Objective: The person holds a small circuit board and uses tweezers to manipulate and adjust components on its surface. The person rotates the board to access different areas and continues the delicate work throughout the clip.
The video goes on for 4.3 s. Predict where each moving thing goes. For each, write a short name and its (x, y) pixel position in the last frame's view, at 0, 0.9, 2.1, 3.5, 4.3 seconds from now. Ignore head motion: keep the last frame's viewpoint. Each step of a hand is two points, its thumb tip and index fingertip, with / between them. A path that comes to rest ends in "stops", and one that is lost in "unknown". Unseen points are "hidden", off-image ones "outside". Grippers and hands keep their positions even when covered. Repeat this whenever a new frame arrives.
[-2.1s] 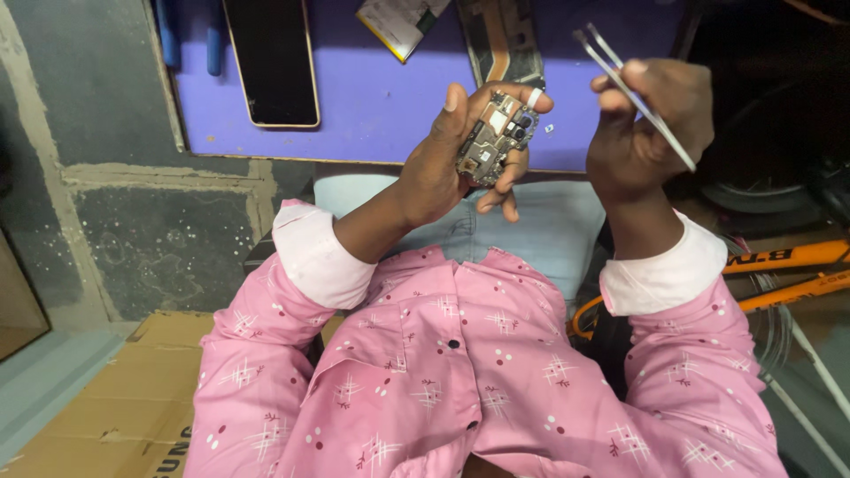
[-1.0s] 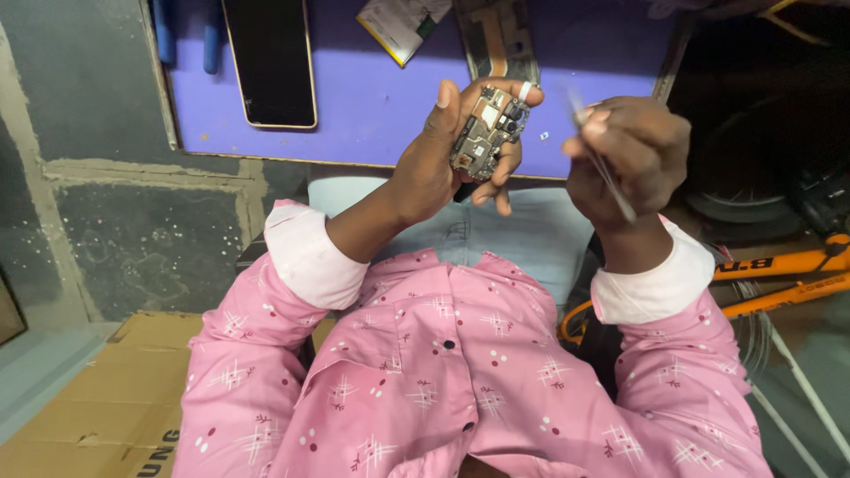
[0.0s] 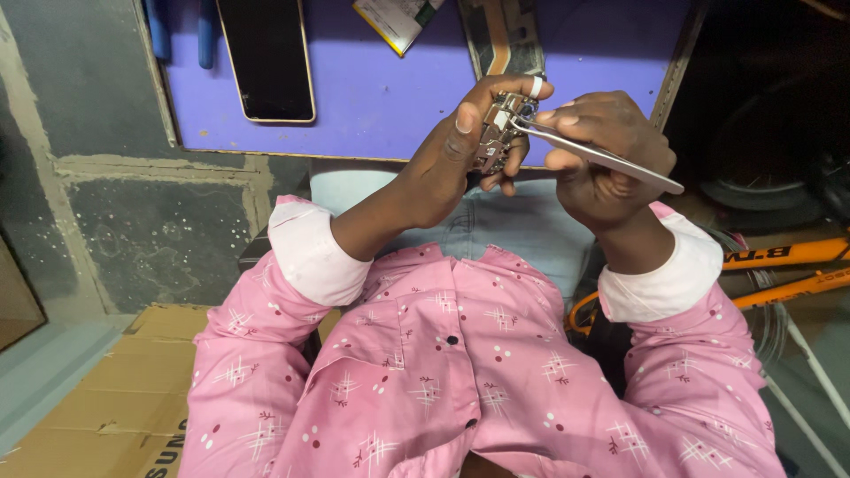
small phone circuit board: (502, 133) (504, 133) (502, 133) (483, 126) (491, 128)
curved metal tweezers: (595, 154) (607, 111) (608, 118) (577, 179) (597, 186)
left hand: (457, 107)/(537, 95) (466, 115)/(534, 94) (458, 110)/(534, 97) (442, 78)/(530, 91) (442, 80)/(534, 90)
right hand: (541, 163)/(563, 126) (576, 129)/(569, 101) (575, 133)/(573, 103) (538, 162)/(565, 155) (545, 200)/(574, 159)

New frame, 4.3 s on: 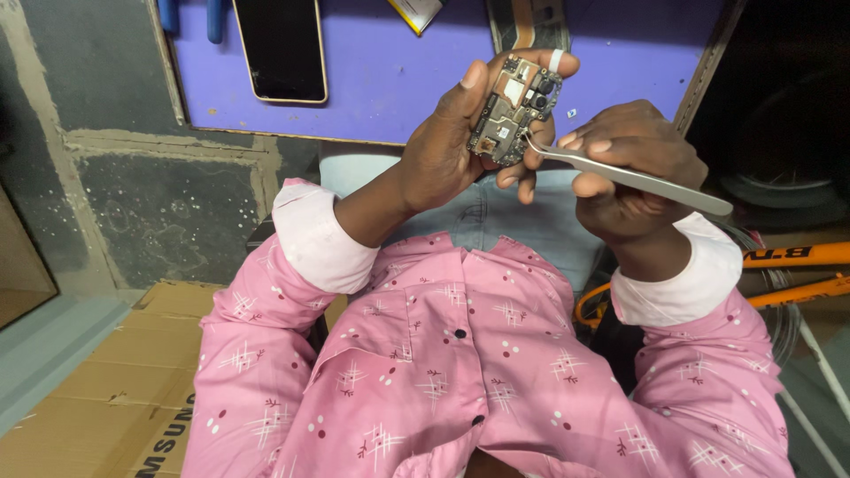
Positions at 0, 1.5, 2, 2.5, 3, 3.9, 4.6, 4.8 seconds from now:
small phone circuit board: (514, 110) (530, 113) (527, 116) (533, 116) (530, 122) (533, 126) (532, 117) (537, 120)
curved metal tweezers: (627, 177) (645, 144) (630, 151) (634, 145) (625, 143) (634, 156) (613, 170) (624, 165)
left hand: (465, 56)/(563, 71) (506, 78)/(567, 51) (504, 82)/(569, 57) (511, 84)/(574, 60) (507, 77)/(578, 90) (510, 85)/(579, 96) (502, 84)/(571, 77) (508, 92)/(576, 71)
right hand: (569, 190)/(602, 147) (588, 161)/(607, 115) (570, 165)/(593, 121) (582, 165)/(598, 119) (584, 160)/(586, 123) (584, 172)/(595, 129) (556, 169)/(586, 139) (564, 169)/(589, 134)

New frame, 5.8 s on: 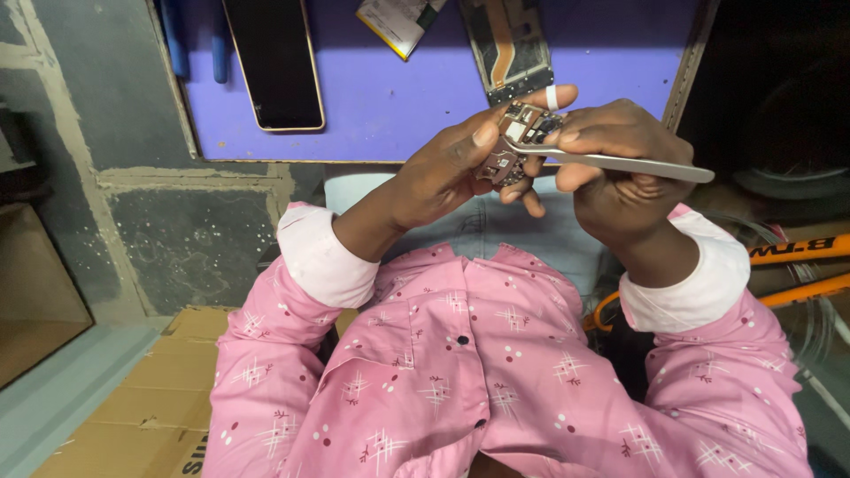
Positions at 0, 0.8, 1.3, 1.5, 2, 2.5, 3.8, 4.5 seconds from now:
curved metal tweezers: (610, 162) (608, 159) (613, 161) (609, 163) (600, 171) (623, 173) (615, 174) (592, 203)
left hand: (487, 116)/(556, 97) (480, 114)/(560, 99) (484, 120)/(561, 104) (486, 120)/(562, 107) (495, 132)/(564, 117) (486, 120)/(567, 110) (495, 133)/(574, 121) (482, 121)/(548, 97)
right hand: (555, 183)/(567, 140) (569, 183)/(575, 138) (569, 181)/(581, 139) (563, 186)/(576, 141) (549, 187)/(565, 155) (568, 198)/(587, 146) (576, 201)/(584, 156) (528, 185)/(565, 164)

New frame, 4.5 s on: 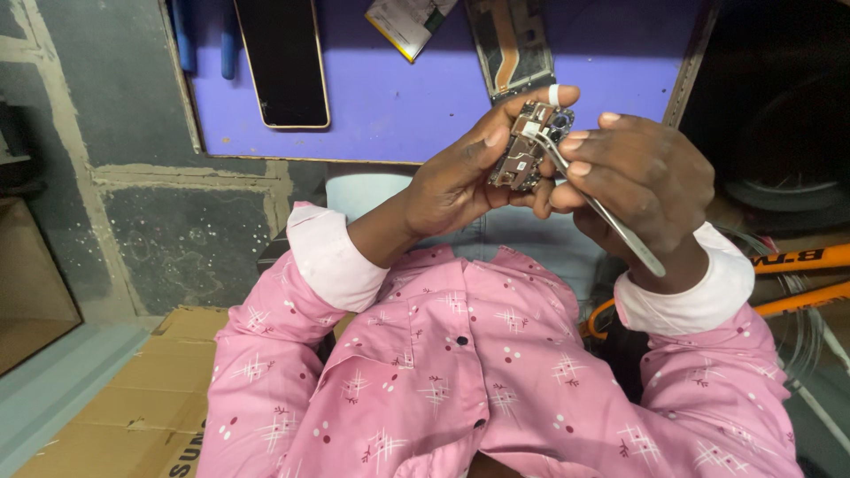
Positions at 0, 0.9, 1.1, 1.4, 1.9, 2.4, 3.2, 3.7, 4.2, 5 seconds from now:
small phone circuit board: (531, 146) (553, 179) (540, 160) (532, 154) (532, 155) (540, 175) (531, 158) (533, 161) (536, 162) (531, 150)
curved metal tweezers: (600, 206) (641, 187) (649, 203) (622, 207) (628, 197) (639, 213) (628, 197) (634, 201) (625, 194) (679, 155)
left hand: (492, 124)/(557, 102) (526, 157)/(583, 137) (504, 141)/(570, 123) (495, 135)/(563, 111) (499, 137)/(559, 114) (521, 156)/(577, 137) (497, 137)/(559, 117) (506, 140)/(565, 123) (507, 140)/(565, 125) (498, 129)/(557, 104)
right hand: (537, 187)/(575, 167) (581, 178)/(612, 154) (584, 196)/(624, 160) (554, 200)/(590, 168) (564, 183)/(588, 157) (584, 186)/(616, 169) (558, 191)/(592, 161) (562, 183)/(594, 163) (560, 166)/(605, 154) (638, 151)/(674, 116)

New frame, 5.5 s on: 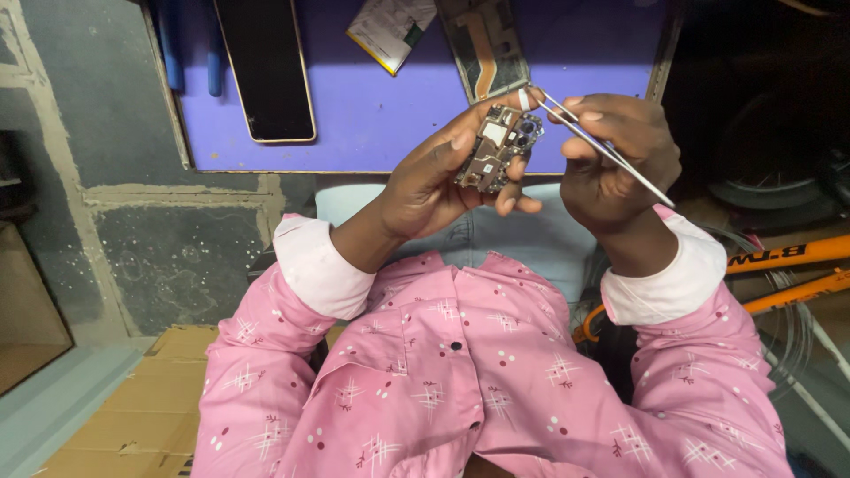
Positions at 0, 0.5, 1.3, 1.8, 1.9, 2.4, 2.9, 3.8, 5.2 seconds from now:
small phone circuit board: (498, 149) (458, 115) (485, 124) (495, 123) (495, 122) (494, 123) (496, 120) (494, 130) (501, 147)
curved metal tweezers: (602, 147) (600, 159) (585, 184) (558, 190) (557, 190) (559, 188) (555, 190) (562, 204) (572, 212)
left hand: (460, 130)/(525, 100) (412, 99)/(482, 60) (441, 128)/(492, 76) (469, 147)/(500, 86) (469, 148)/(498, 85) (469, 150)/(498, 86) (477, 158)/(492, 85) (466, 154)/(504, 90) (474, 171)/(506, 111)
right hand: (558, 144)/(591, 116) (551, 154)/(587, 126) (546, 173)/(563, 147) (516, 177)/(537, 155) (515, 175)/(536, 154) (512, 174)/(533, 148) (508, 167)/(526, 148) (522, 193)/(544, 161) (522, 199)/(546, 170)

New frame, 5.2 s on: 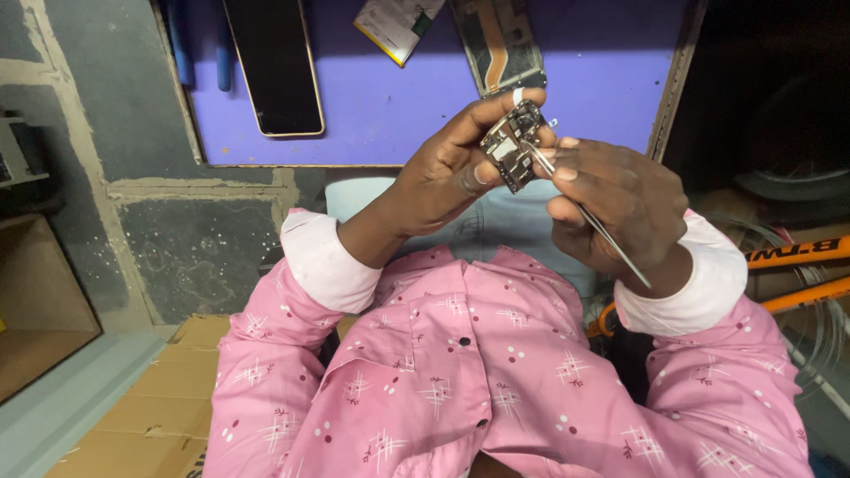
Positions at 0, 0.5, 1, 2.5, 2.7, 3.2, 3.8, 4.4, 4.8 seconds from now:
small phone circuit board: (514, 145) (516, 146) (510, 147) (489, 144) (486, 141) (471, 242) (451, 241) (456, 123) (445, 116)
curved metal tweezers: (587, 214) (592, 203) (599, 201) (609, 172) (613, 138) (576, 204) (555, 226) (537, 179) (517, 198)
left hand: (486, 170)/(520, 107) (487, 171)/(521, 108) (481, 172)/(519, 102) (453, 139)/(506, 81) (450, 138)/(501, 75) (446, 234)/(483, 202) (431, 241)/(449, 204) (418, 127)/(456, 73) (400, 119)/(451, 58)
right hand: (534, 199)/(560, 170) (549, 186)/(569, 155) (550, 185)/(573, 152) (582, 160)/(610, 133) (589, 139)/(608, 101) (566, 198)/(573, 165) (546, 203)/(544, 187) (513, 195)/(539, 144) (472, 187)/(493, 146)

